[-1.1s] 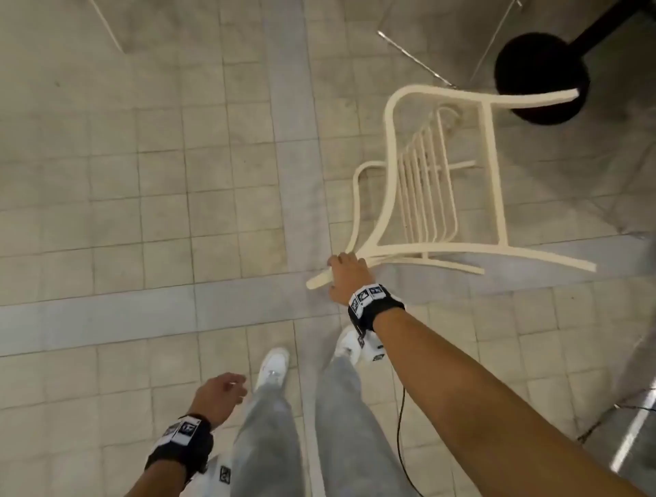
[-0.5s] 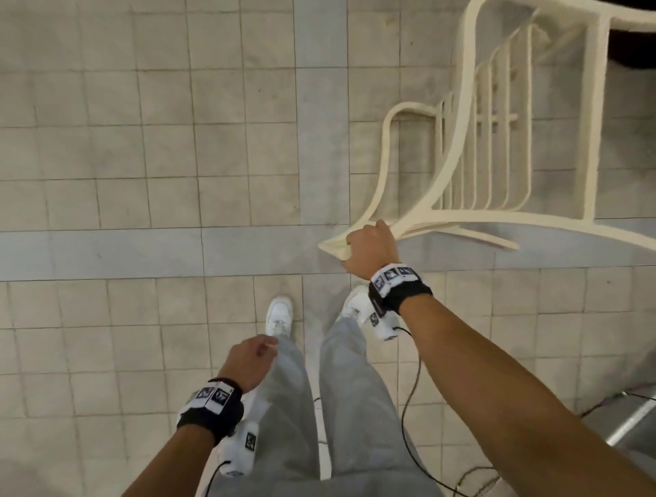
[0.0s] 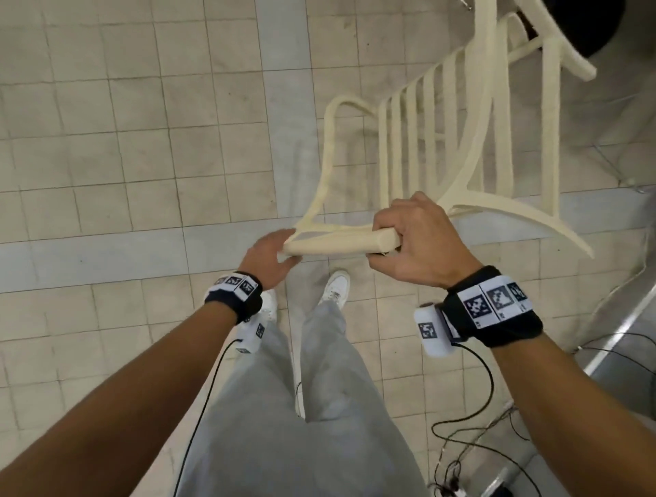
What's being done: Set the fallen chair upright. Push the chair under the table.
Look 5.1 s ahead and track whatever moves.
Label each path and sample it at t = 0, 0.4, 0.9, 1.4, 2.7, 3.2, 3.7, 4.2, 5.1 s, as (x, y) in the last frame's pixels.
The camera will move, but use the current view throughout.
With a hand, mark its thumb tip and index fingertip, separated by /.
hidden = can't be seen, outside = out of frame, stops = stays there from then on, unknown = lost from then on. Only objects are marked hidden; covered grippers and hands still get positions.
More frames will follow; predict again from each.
cream slatted armchair: (436, 159) (443, 190) (488, 236) (481, 238) (532, 197) (601, 123) outside outside outside
left hand: (299, 258)/(293, 235) (298, 253)/(306, 240) (361, 246)/(374, 227) (379, 254)/(384, 248) unknown
right hand: (370, 254)/(384, 247) (413, 286)/(439, 281) (521, 375)/(540, 364) (542, 387)/(556, 373) (469, 246)/(478, 259) (532, 170)/(543, 186) (602, 85)/(606, 114) (635, 53)/(635, 83) outside

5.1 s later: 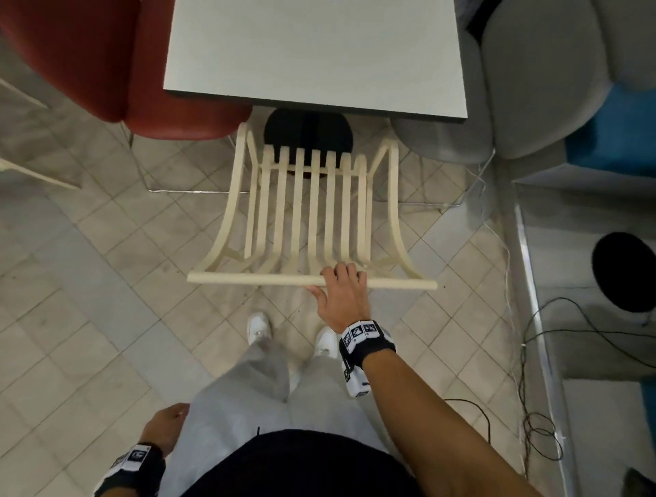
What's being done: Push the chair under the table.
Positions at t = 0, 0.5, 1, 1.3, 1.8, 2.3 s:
cream slatted armchair: (313, 220) (307, 193) (314, 188) (321, 175) (326, 160) (327, 163)
left hand: (190, 413)/(196, 412) (207, 270)/(201, 249) (264, 252)/(264, 241) (272, 234)/(270, 230) (285, 206)/(280, 202) (283, 210)/(278, 205)
right hand: (314, 282)/(328, 281) (317, 250)/(336, 245) (382, 249)/(392, 248) (389, 234)/(397, 233) (393, 209)/(405, 207) (392, 216)/(402, 213)

